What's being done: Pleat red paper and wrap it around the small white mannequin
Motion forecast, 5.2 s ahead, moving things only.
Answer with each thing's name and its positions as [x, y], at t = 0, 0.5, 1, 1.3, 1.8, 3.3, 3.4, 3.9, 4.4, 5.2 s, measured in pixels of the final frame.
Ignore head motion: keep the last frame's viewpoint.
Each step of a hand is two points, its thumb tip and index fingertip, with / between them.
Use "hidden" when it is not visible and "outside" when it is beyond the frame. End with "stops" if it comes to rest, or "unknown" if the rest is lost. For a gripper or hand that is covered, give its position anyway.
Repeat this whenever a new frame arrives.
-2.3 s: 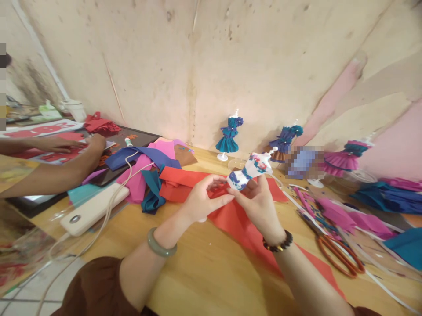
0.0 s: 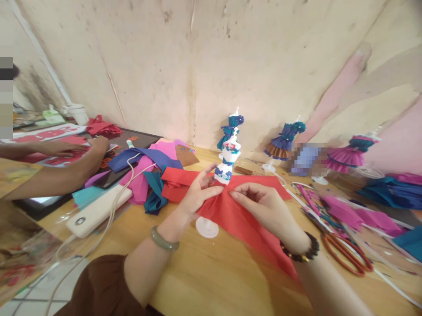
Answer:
small white mannequin with colored patches: [228, 163] [234, 166] [232, 166] [232, 166] [233, 166] [231, 165] [232, 165] [236, 166] [236, 166] [232, 167]
left hand: [224, 188]/[217, 165] [229, 192]/[224, 169] [227, 190]/[222, 169] [227, 189]/[224, 171] [229, 191]/[223, 170] [226, 189]/[224, 171] [227, 189]/[224, 171] [228, 191]/[226, 171] [229, 192]/[227, 172] [228, 193]/[223, 168]
right hand: [231, 194]/[233, 200] [232, 192]/[230, 197] [231, 196]/[229, 198] [232, 196]/[230, 198] [228, 203]/[230, 203] [231, 196]/[228, 196] [231, 196]/[229, 195] [232, 192]/[232, 195] [232, 192]/[237, 195] [232, 194]/[235, 190]

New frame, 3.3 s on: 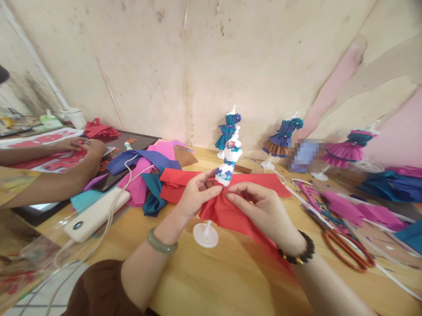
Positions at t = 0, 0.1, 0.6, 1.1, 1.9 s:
right hand: [228, 196]/[225, 195] [228, 196]/[227, 195] [229, 191]/[229, 195] [229, 191]/[235, 194] [229, 193]/[232, 189]

